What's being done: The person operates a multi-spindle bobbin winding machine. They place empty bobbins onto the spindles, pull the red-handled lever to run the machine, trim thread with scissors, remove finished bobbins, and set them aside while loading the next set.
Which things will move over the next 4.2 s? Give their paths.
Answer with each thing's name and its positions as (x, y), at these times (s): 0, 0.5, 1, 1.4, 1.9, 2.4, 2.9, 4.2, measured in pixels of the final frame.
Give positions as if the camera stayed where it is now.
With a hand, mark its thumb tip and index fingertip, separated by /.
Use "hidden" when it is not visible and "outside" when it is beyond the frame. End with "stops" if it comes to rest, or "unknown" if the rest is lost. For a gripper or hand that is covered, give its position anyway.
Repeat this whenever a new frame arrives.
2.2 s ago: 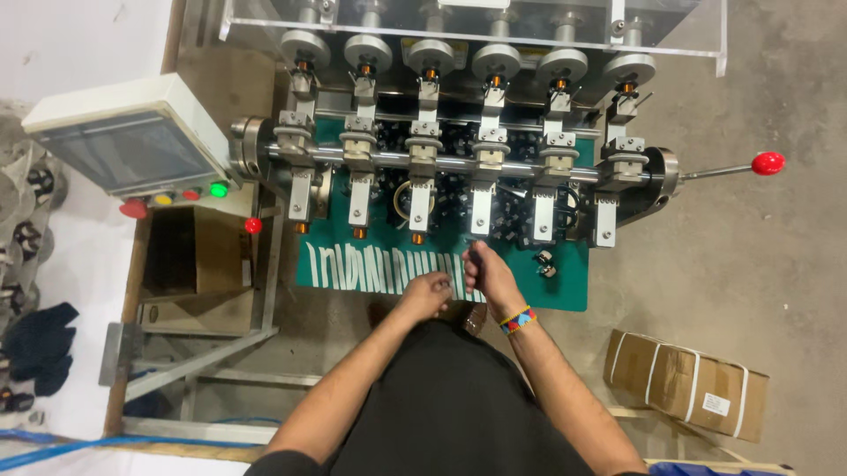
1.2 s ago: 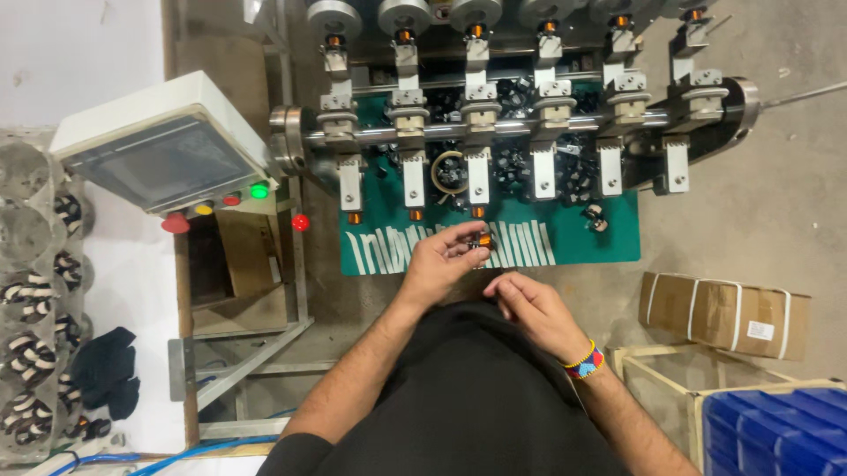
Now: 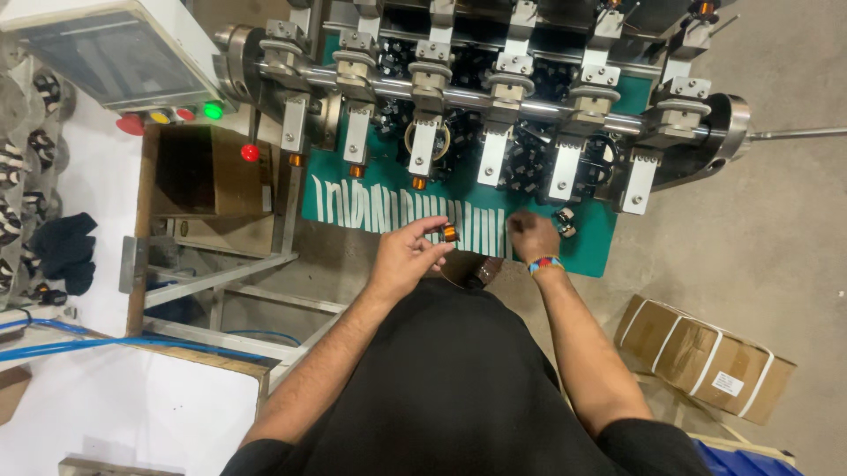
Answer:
copper-wound bobbin: (450, 233) (425, 237) (398, 241) (413, 237) (477, 247) (544, 234) (539, 216) (539, 216)
copper-wound bobbin: (420, 182) (420, 182) (420, 182) (420, 182) (420, 182) (420, 182) (420, 182) (448, 229)
white tape strip: (510, 235) (433, 270) (407, 249) (430, 237) hidden hidden hidden hidden
left hand: (445, 248)/(444, 221) (423, 252)/(436, 222) (394, 241)/(411, 230) (416, 248)/(434, 222) (481, 258)/(483, 219) (437, 154)/(412, 132) (395, 192)/(397, 195) (450, 242)/(460, 217)
right hand: (504, 221)/(506, 216) (438, 239)/(444, 219) (422, 265)/(423, 262) (444, 237)/(447, 223) (489, 254)/(487, 238) (541, 234)/(547, 227) (461, 236)/(461, 217) (448, 254)/(451, 260)

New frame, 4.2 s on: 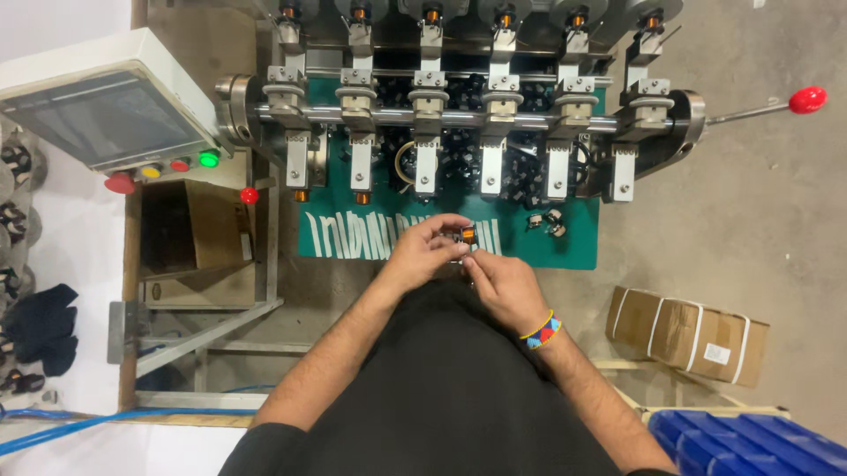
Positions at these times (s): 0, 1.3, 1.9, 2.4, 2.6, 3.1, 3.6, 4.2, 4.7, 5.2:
copper-wound bobbin: (467, 237) (444, 254) (425, 268) (449, 252) (473, 257) (507, 254) (524, 229) stops
copper-wound bobbin: (361, 197) (361, 197) (361, 197) (361, 197) (361, 197) (361, 197) (361, 197) (364, 199) (381, 246) (454, 267)
white tape strip: (496, 237) (454, 284) (432, 268) (460, 245) hidden hidden hidden hidden hidden hidden
left hand: (465, 251)/(470, 227) (437, 268)/(447, 232) (414, 263)/(429, 255) (442, 271)/(453, 227) (469, 270)/(476, 226) (452, 234)/(438, 229) (339, 188)/(336, 182) (379, 237)/(379, 235) (383, 258)/(393, 230) (444, 267)/(453, 249)
right hand: (468, 261)/(470, 268) (450, 256)/(454, 239) (443, 275)/(443, 271) (465, 252)/(460, 243) (482, 247)/(483, 245) (510, 259)/(512, 250) (478, 251)/(484, 237) (376, 203)/(368, 220) (410, 234)/(404, 265) (466, 250)/(463, 255)

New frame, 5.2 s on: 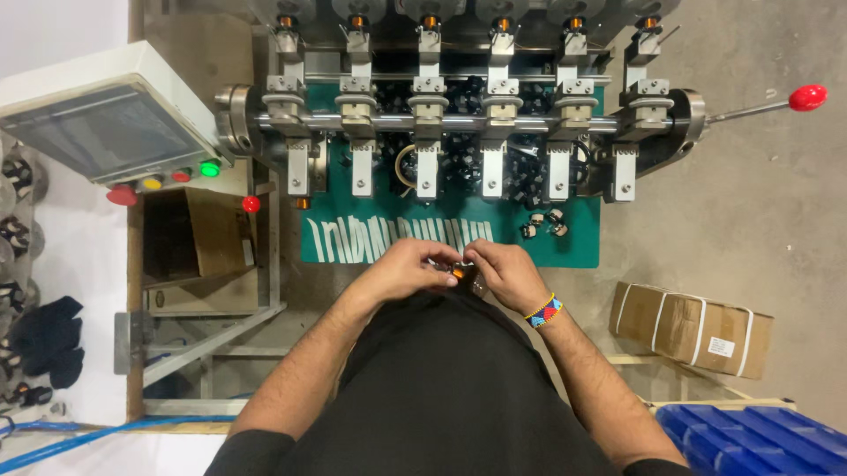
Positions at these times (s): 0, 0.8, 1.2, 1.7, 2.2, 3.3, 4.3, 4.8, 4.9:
copper-wound bobbin: (458, 271) (432, 239) (415, 238) (401, 247) (411, 260) (520, 255) (515, 233) stops
white tape strip: (488, 231) (488, 231) (451, 273) (420, 270) (412, 259) hidden hidden hidden hidden
left hand: (448, 271)/(456, 252) (433, 251)/(424, 230) (423, 252)/(417, 221) (408, 258)/(414, 233) (403, 257)/(419, 251) (360, 198)/(343, 193) (307, 184)/(302, 172) (252, 212)/(250, 209) (259, 219)/(256, 218)
right hand: (470, 254)/(466, 259) (491, 231)/(491, 219) (461, 262)/(463, 257) (428, 275)/(439, 257) (429, 248)/(431, 242) (517, 255)/(523, 246) (365, 272)/(368, 264) (386, 276)/(391, 266) (374, 273)/(377, 262)

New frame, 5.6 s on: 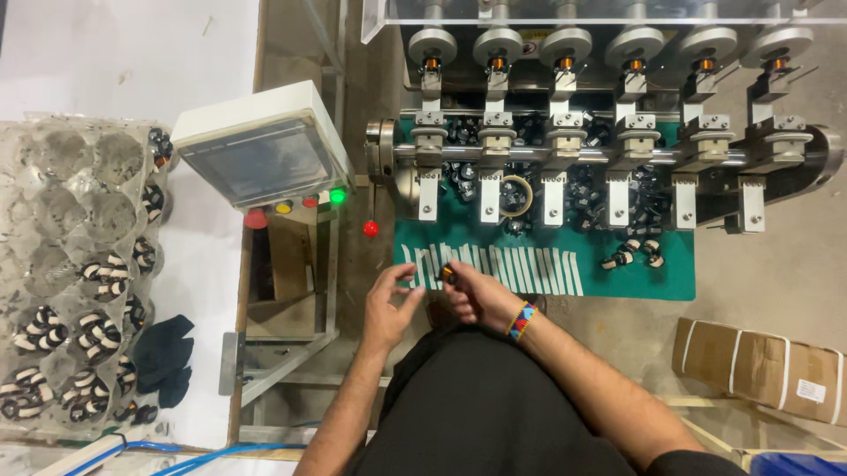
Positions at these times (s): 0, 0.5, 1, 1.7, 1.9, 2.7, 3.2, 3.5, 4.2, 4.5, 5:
copper-wound bobbin: (447, 274) (555, 273) (642, 265) (537, 275) (530, 281) (544, 284) (517, 260) (561, 267) (622, 274) (621, 287) (583, 281)
white tape strip: (576, 274) (576, 274) (576, 274) (576, 274) (577, 269) (544, 316) (526, 270) (555, 263) (633, 281) (612, 277) hidden
left hand: (425, 291)/(419, 270) (537, 284)/(543, 256) (609, 281)/(605, 256) (525, 286)/(512, 265) (520, 293)/(512, 270) (529, 301)/(541, 273) (518, 275)/(520, 251) (549, 274)/(554, 251) (594, 275)/(599, 267) (595, 287)/(599, 275) (576, 300)/(579, 251)
right hand: (457, 261)/(455, 291) (556, 275)/(544, 306) (624, 289)/(618, 293) (601, 315)/(601, 299) (574, 267)/(575, 254) (541, 287)/(545, 271) (539, 308)/(531, 316) (557, 280)/(548, 295) (643, 272)/(641, 269) (619, 276)/(615, 265) (583, 280)/(581, 276)

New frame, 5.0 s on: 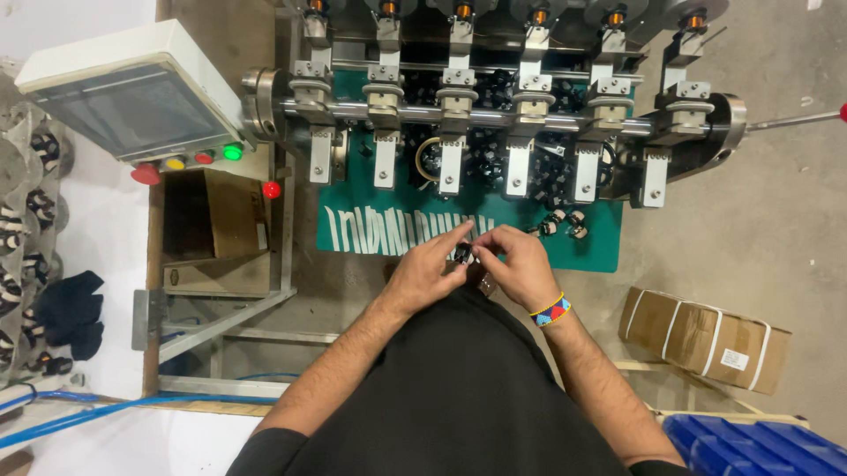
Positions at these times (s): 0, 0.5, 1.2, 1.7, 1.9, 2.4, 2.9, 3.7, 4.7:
copper-wound bobbin: (464, 251) (446, 264) (572, 243) (566, 233) (566, 233) (566, 233) (566, 233) (566, 233) hidden
bunch of empty black bobbins: hidden hidden hidden hidden hidden hidden (500, 193) (504, 241) (461, 249)
left hand: (464, 269)/(469, 220) (450, 268)/(456, 267) (444, 182)/(441, 166) (528, 220)/(514, 174) (543, 213)/(540, 166) (533, 204)/(529, 182) (514, 192)/(506, 182) (507, 216)/(521, 220) (477, 225)/(488, 242)
right hand: (477, 250)/(478, 245) (448, 280)/(448, 256) (559, 251)/(569, 236) (569, 329)/(571, 322) (577, 351)/(579, 346) (579, 365)/(576, 363) (572, 337)/(573, 335) (524, 256)/(535, 256) (483, 245)/(490, 228)

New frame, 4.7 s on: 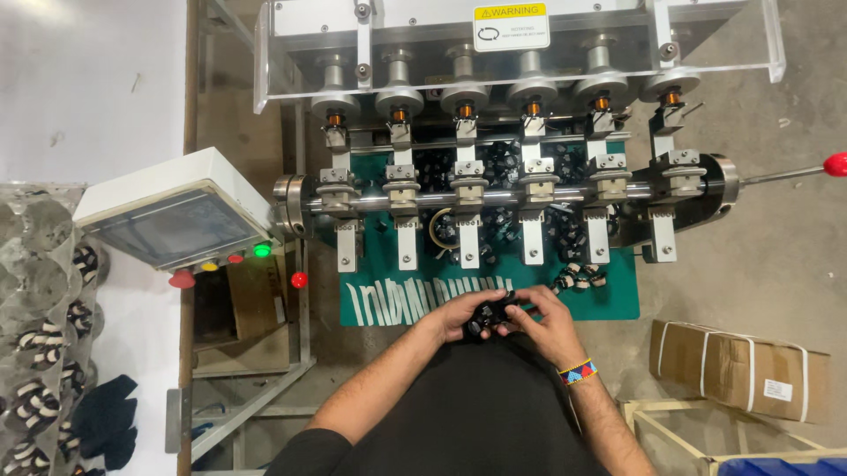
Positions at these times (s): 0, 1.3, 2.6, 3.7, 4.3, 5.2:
bunch of empty black bobbins: (487, 316) (554, 304) (519, 304) (475, 318) (460, 328) (402, 339)
empty black bobbin: hidden (636, 291) (657, 269) stops
empty black bobbin: hidden hidden hidden hidden (483, 295) (485, 271)
left hand: (499, 290)/(512, 305) (567, 311)/(559, 285) (536, 308)/(525, 286) (488, 312)/(481, 294) (467, 292)/(469, 287) (405, 292)/(420, 295)
right hand: (509, 311)/(513, 293) (613, 284)/(598, 281) (591, 271)/(580, 273) (531, 279)/(526, 276) (486, 304)/(482, 293) (427, 305)/(428, 293)

